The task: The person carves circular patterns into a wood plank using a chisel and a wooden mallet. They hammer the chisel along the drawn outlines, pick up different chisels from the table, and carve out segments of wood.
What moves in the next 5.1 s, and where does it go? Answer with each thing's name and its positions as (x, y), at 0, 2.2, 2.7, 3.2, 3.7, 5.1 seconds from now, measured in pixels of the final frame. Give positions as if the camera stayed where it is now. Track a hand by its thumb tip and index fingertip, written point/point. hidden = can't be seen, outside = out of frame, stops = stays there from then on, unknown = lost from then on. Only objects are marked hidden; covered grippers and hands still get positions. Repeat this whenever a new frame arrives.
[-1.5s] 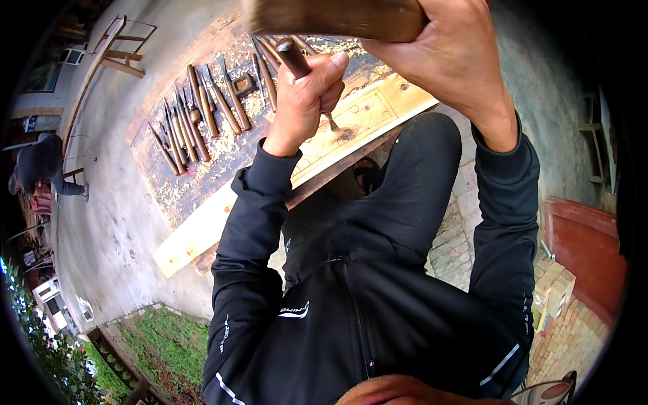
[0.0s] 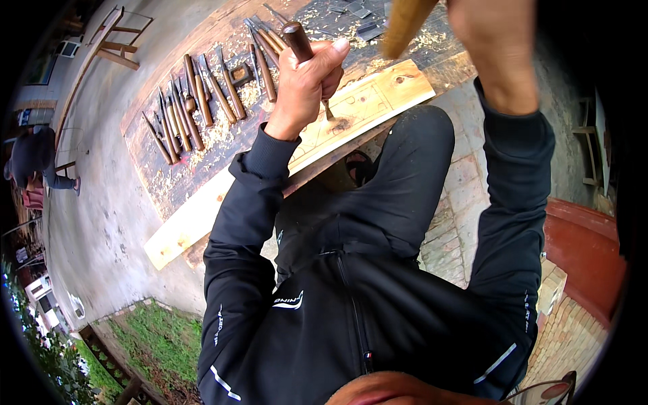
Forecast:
wooden mallet: (417, 10) (343, 37) (416, 22) (355, 8) (339, 37) hidden
chisel with dark wooden handle: (311, 71) (313, 98) (298, 88) (300, 90) (311, 97) (313, 78)
left hand: (341, 44)/(325, 72) (362, 92)/(328, 119) (325, 53)/(320, 89) (326, 56)/(313, 94) (339, 66)/(331, 106) (347, 62)/(322, 87)
right hand: outside (352, 18)/outside unknown

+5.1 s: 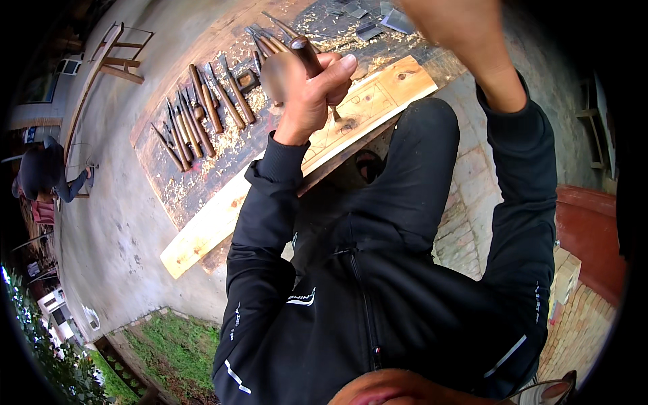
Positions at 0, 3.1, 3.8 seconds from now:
wooden mallet: hidden (400, 17) (474, 12)
chisel with dark wooden handle: (318, 77) (348, 70) (360, 68)
left hand: (348, 59)/(327, 85) (390, 62)/(366, 82) (405, 65)/(387, 84)

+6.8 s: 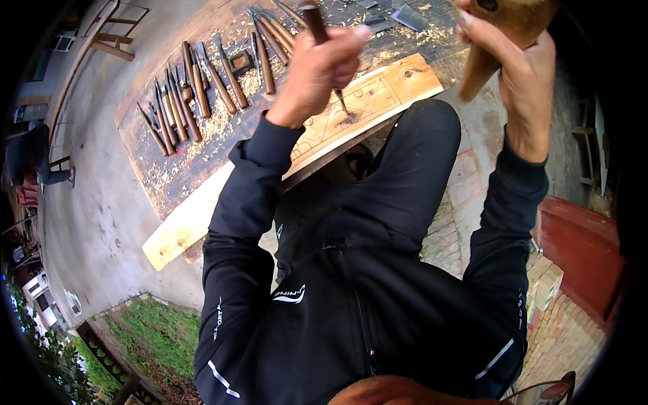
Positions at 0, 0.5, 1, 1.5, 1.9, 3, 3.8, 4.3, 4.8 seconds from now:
wooden mallet: (503, 32) (440, 78) (442, 74) (444, 77) (443, 78) (437, 78) stops
chisel with dark wooden handle: (326, 56) (238, 42) (203, 29) (192, 50) (194, 40) (217, 133) (256, 93) (262, 91) (265, 92)
left hand: (357, 34)/(327, 65) (207, 4)/(225, 40) outside/(195, 24) (170, 24)/(183, 42) (182, 8)/(191, 33) (158, 130)/(177, 135) (216, 58)/(239, 89) (231, 54)/(249, 85) (232, 57)/(259, 99)
right hand: (475, 24)/outside (436, 62)/(423, 49) (437, 66)/(424, 52) (441, 68)/(423, 53) (440, 67)/(422, 52) (432, 64)/(418, 50) stops

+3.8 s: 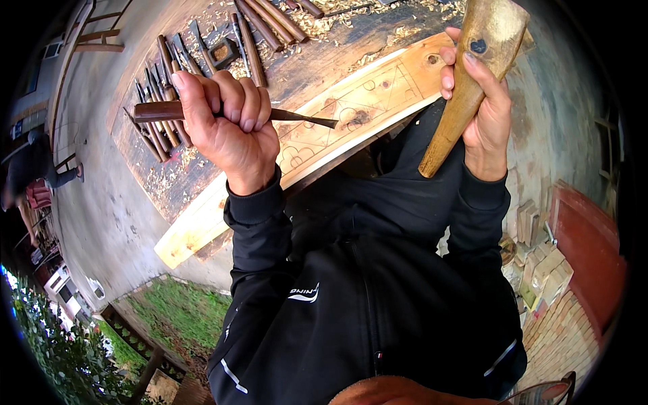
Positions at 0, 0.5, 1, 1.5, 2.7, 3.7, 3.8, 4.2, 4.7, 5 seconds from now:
wooden mallet: (470, 73) (471, 76) (473, 75) (470, 75) (468, 79) (463, 80) (463, 80) (462, 80) (459, 82) (455, 84)
chisel with dark wooden handle: (235, 112) (242, 109) (244, 113) (317, 74) (323, 70) (275, 111) (276, 108) (305, 97) (332, 89) (332, 116)
left hand: (173, 79)/(213, 109) (193, 68)/(224, 103) (189, 79)/(239, 121) (344, 32)/(330, 85) (356, 21)/(346, 70) (275, 53)/(286, 108) (274, 52)/(286, 107) (338, 50)/(326, 97) (373, 54)/(348, 97) (383, 72)/(350, 103)
right hand: (470, 57)/(449, 31) (473, 58)/(449, 31) (474, 58)/(450, 31) (471, 57)/(458, 34) (466, 59)/(457, 46) (457, 59)/(453, 43) stops

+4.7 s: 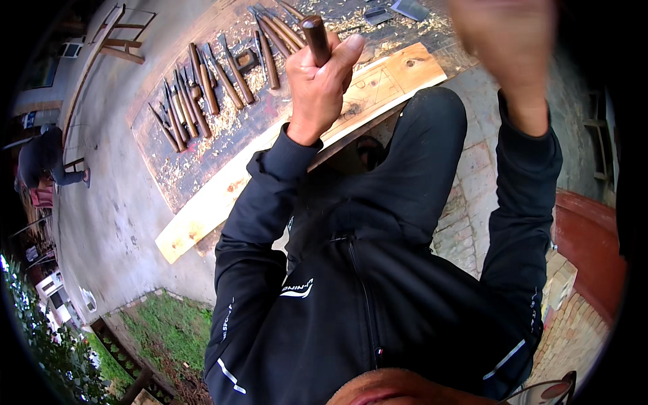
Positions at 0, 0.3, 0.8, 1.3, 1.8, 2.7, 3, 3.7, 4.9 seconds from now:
wooden mallet: (398, 43) (371, 22) (426, 3) outside (319, 33) (337, 27) (463, 37) (401, 8) (527, 84)
chisel with dark wooden handle: (323, 66) (324, 83) (309, 72) (299, 78) (296, 95) (314, 96) (310, 88) (304, 83) (371, 120)
left hand: (347, 42)/(334, 73) (354, 51)/(335, 74) (341, 37)/(326, 73) (312, 34)/(312, 72) (307, 52)/(316, 70) (346, 74)/(325, 105) (335, 56)/(327, 100) (330, 50)/(324, 94) (411, 100)/(382, 125)
right hand: outside (395, 4)/outside outside (367, 4)/outside (333, 5)/outside (363, 11)/outside unknown

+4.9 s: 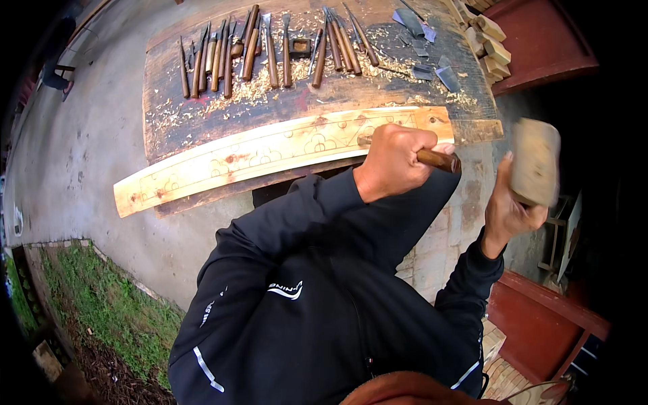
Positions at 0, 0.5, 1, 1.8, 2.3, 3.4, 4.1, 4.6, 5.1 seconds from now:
wooden mallet: (534, 172) (570, 225) (491, 152) (464, 114) (509, 166) (483, 116) (551, 169) (473, 108) (554, 154)
chisel with dark wooden handle: (410, 152) (410, 148) (412, 149) (371, 113) (374, 113) (408, 115) (401, 108) (396, 112) (392, 102)
left hand: (448, 151)/(417, 159) (455, 142)/(419, 152) (452, 142)/(428, 152) (399, 116)/(396, 110) (408, 116)/(376, 127) (442, 124)/(409, 126) (433, 111)/(397, 123) (434, 102)/(411, 122) (425, 99)/(393, 123)
right hand: (508, 156)/(534, 142) (557, 195)/(588, 191) (496, 148)/(519, 119) (478, 122)/(493, 87) (509, 103)/(553, 87) (496, 125)/(511, 95) (583, 152)/(604, 136) (487, 115)/(497, 78) (559, 121)/(576, 104)

